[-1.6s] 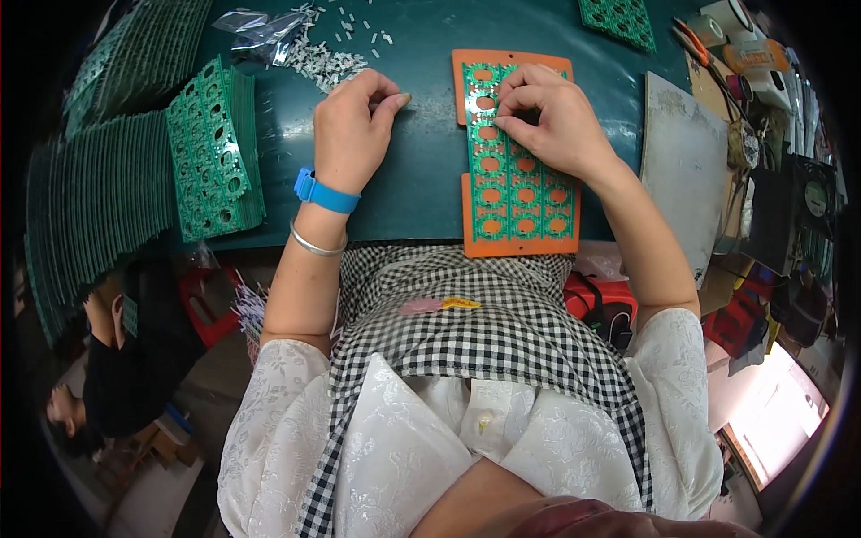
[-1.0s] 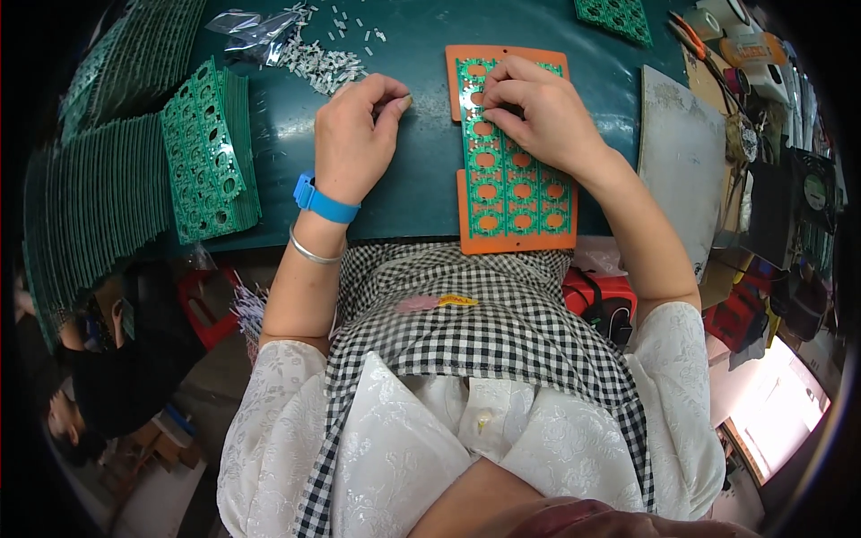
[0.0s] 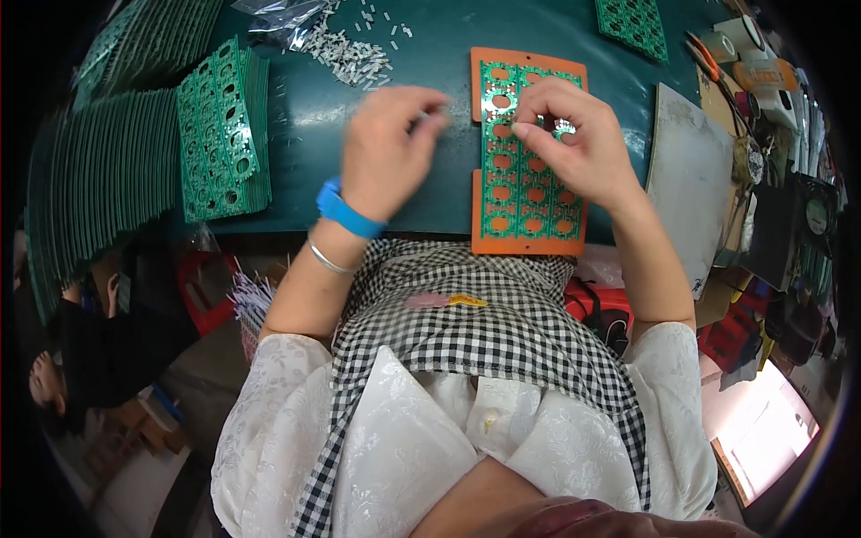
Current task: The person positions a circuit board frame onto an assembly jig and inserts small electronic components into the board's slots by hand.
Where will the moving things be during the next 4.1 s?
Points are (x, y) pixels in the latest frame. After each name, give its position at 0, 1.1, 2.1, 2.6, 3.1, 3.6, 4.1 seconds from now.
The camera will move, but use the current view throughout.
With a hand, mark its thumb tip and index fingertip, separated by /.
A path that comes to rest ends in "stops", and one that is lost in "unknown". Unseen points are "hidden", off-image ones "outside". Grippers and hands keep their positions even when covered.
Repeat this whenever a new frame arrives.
small white electronic component: (514, 125) (505, 145) hidden hidden hidden hidden hidden
small white electronic component: hidden (430, 99) (510, 179) (509, 176) (500, 179) hidden hidden
small white electronic component: hidden hidden (381, 88) (409, 97) (440, 114) (522, 161) (509, 209)
left hand: (439, 117)/(440, 104) (423, 101)/(417, 95) (379, 88)/(370, 87) (403, 96)/(396, 92) (432, 115)/(435, 99) (447, 134)/(452, 117) (386, 76)/(374, 77)
right hand: (519, 130)/(533, 125) (514, 148)/(523, 141) (525, 177)/(530, 173) (521, 176)/(528, 174) (511, 178)/(517, 168) (530, 164)/(538, 162) (523, 208)/(526, 207)

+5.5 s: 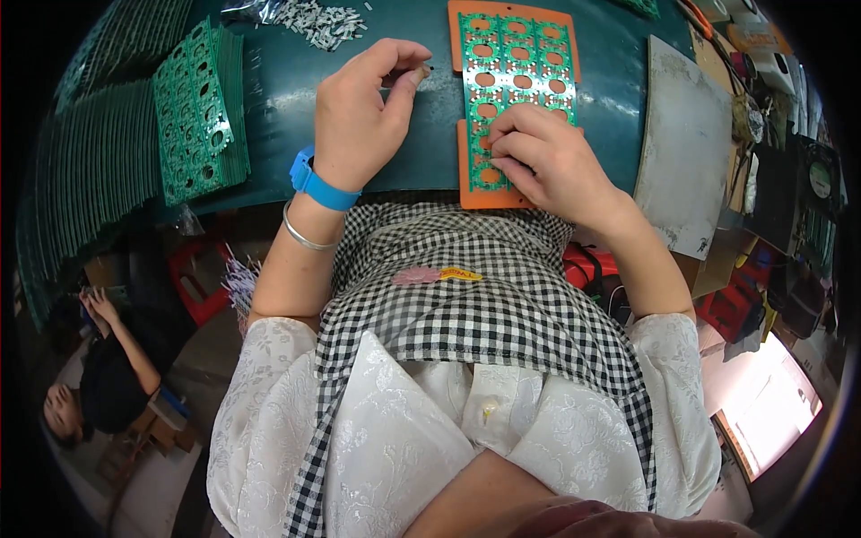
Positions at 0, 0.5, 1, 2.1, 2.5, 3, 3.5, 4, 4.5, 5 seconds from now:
small white electronic component: (428, 69) (464, 86) (534, 34) (523, 36) (511, 27) (508, 24) hidden hidden hidden hidden
small white electronic component: hidden hidden hidden (453, 60) (482, 79) (486, 77) (496, 69) (549, 53) (524, 50) (520, 48)
small white electronic component: hidden hidden hidden hidden hidden hidden hidden hidden (421, 21) (499, 75)
left hand: (419, 70)/(424, 53) (450, 88)/(459, 62) (385, 43)/(374, 19) (442, 60)/(445, 47) (475, 79)/(475, 68) (481, 79)/(477, 70) (479, 58)/(484, 52) (450, 17)/(437, 10) (417, 19)/(401, 22) (497, 77)/(486, 68)
right hand: (502, 160)/(506, 153) (508, 158)/(511, 140) (541, 37)/(545, 34) (533, 35)/(543, 32) (522, 29)/(528, 22) (517, 27)/(522, 22) (514, 84)/(515, 61) (563, 54)/(565, 50) (533, 53)/(540, 47) (531, 50)/(539, 43)

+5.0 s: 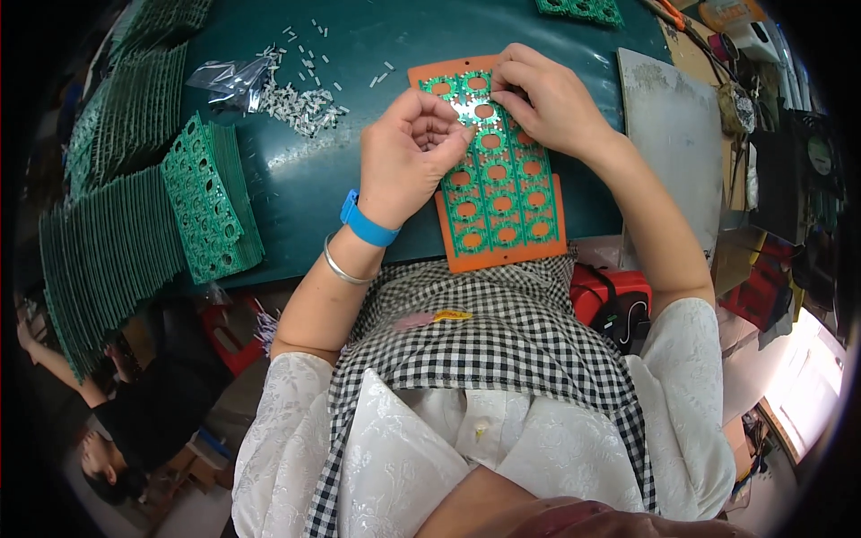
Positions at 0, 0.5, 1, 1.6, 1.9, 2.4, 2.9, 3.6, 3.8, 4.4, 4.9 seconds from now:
small white electronic component: (472, 129) (471, 132) (473, 132) (493, 138) (504, 117) (499, 120) (489, 126) hidden hidden hidden hidden
small white electronic component: hidden hidden hidden hidden (405, 63) (418, 76) (462, 132) (507, 135) (507, 144) (503, 146) (490, 155)
left hand: (471, 132)/(458, 124) (468, 136)/(461, 116) (470, 135)/(462, 113) (478, 135)/(479, 120) (399, 61)/(395, 57) (412, 78)/(405, 73) (456, 133)/(458, 110) (386, 69)/(379, 66) stops
right hand: (503, 92)/(508, 83) (501, 92)/(505, 84) (496, 98)/(496, 86) (506, 145)/(509, 131) (515, 120)/(522, 111) (510, 120)/(518, 115) (498, 126)/(499, 114) (515, 134)/(523, 128) (518, 144)/(525, 138) (515, 147)/(522, 141) (498, 156)/(499, 141)

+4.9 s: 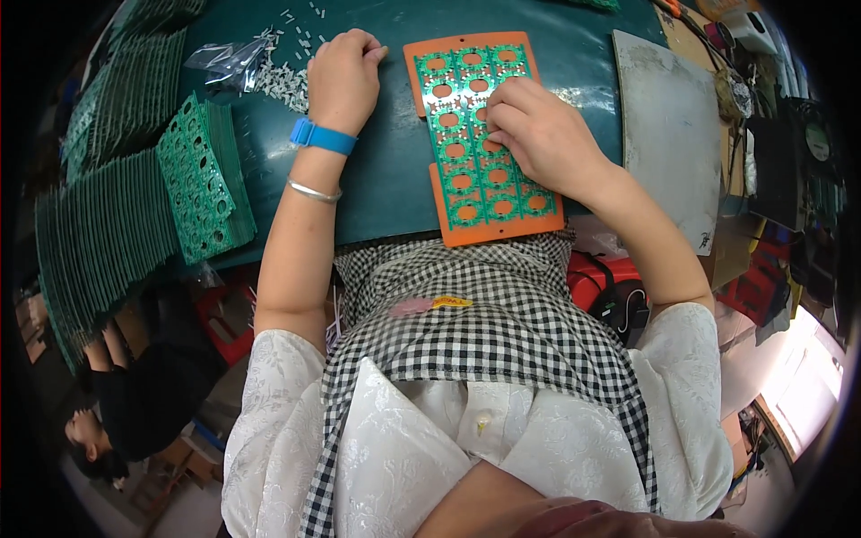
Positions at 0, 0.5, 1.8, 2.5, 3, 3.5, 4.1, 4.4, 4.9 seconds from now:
small white electronic component: (386, 48) (484, 118) (505, 156) hidden hidden hidden hidden hidden hidden
small white electronic component: hidden hidden (444, 115) (491, 153) (525, 154) (517, 183) (509, 187) (509, 187) hidden
small white electronic component: hidden hidden hidden hidden hidden (346, 69) (360, 75) (365, 84) (429, 100)
left hand: (382, 49)/(375, 47) (479, 126)/(474, 83) (439, 116)/(435, 99) (483, 151)/(480, 119) (363, 85)/(362, 74) (346, 69)/(339, 69) (355, 80)/(360, 68) (360, 79)/(365, 69) (421, 101)/(433, 94)
right hand: (496, 136)/(497, 121) (496, 115)/(505, 105) (513, 157)/(517, 150) (503, 159)/(509, 142) (536, 159)/(542, 151) (532, 181)/(538, 179) (525, 182)/(523, 180) (524, 183)/(522, 180) (514, 176)/(519, 154)

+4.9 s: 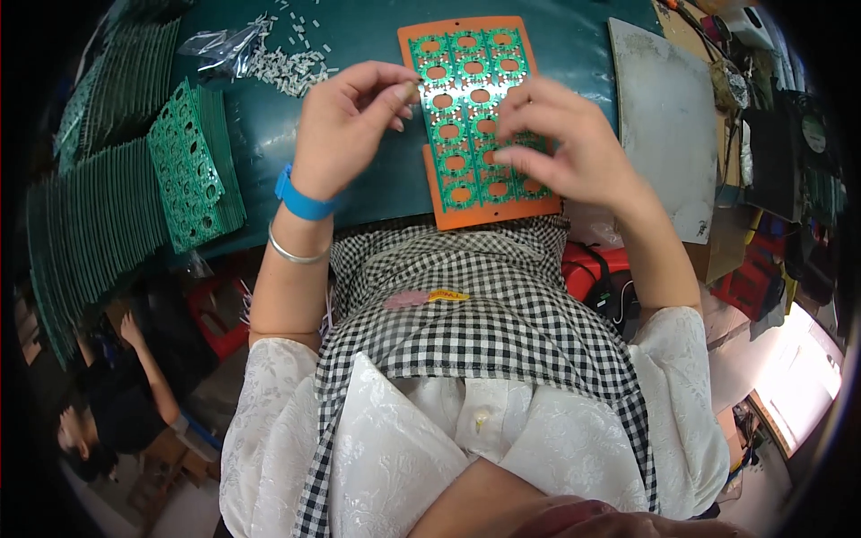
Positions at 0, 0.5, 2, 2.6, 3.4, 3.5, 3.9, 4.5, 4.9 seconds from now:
small white electronic component: (416, 85) (515, 25) (496, 37) hidden hidden hidden hidden hidden hidden
small white electronic component: hidden (446, 88) (437, 78) (495, 76) (511, 55) (507, 55) hidden hidden hidden
small white electronic component: hidden hidden hidden hidden (362, 91) (360, 88) (414, 70) (520, 68) (526, 67)
left hand: (407, 86)/(420, 79) (432, 81)/(432, 54) (425, 76)/(422, 60) (441, 91)/(445, 77) (357, 89)/(346, 91) (356, 90)/(345, 92) (409, 69)/(417, 61) (375, 78)/(370, 70) (336, 76)/(327, 77)
right hand: (505, 160)/(508, 137) (525, 25)/(527, 23) (504, 38)/(507, 31) (502, 83)/(507, 72) (519, 59)/(526, 54) (517, 59)/(524, 54) (525, 49)/(524, 35) (526, 69)/(528, 63) (529, 69)/(525, 65)

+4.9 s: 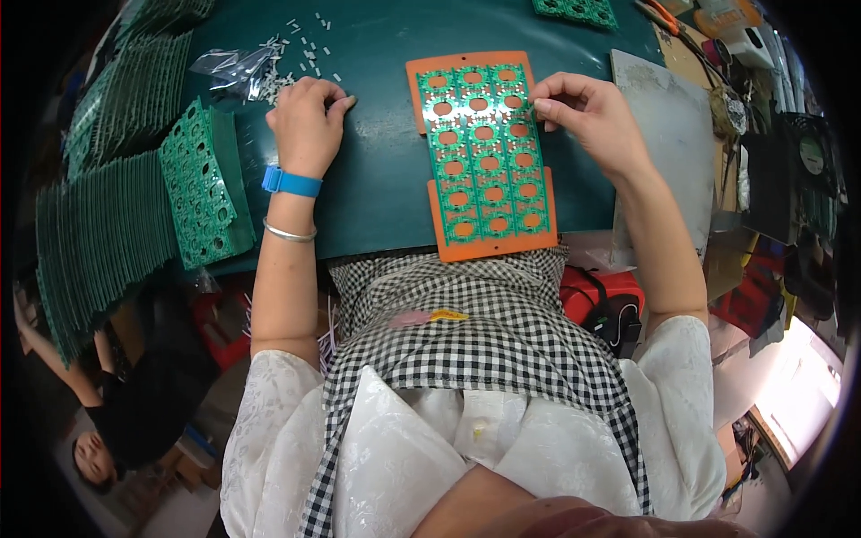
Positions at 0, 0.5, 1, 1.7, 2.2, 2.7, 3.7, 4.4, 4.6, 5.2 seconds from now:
small white electronic component: (533, 101) (525, 107) (523, 110) (519, 119) hidden hidden hidden hidden hidden hidden
small white electronic component: hidden (351, 96) (361, 88) (457, 132) (504, 150) (535, 141) (527, 141) (529, 142) (530, 141) (524, 147)
small white electronic component: hidden hidden hidden hidden hidden (346, 104) (435, 126) (485, 169) (479, 170) (492, 203)
left hand: (348, 100)/(339, 100) (347, 97)/(338, 97) (357, 87)/(355, 79) (450, 130)/(450, 116) (491, 147)/(495, 135) (343, 106)/(326, 107) (424, 126)/(425, 114) (474, 169)/(478, 156) (469, 168)/(475, 155) (486, 201)/(504, 198)
right hand: (536, 103)/(531, 98) (530, 108)/(529, 103) (530, 110)/(533, 106) (526, 120)/(530, 113) (511, 158)/(514, 146) (544, 141)/(547, 137) (533, 142)/(540, 137) (538, 143)/(543, 140) (540, 141)/(544, 137) (534, 144)/(534, 137)

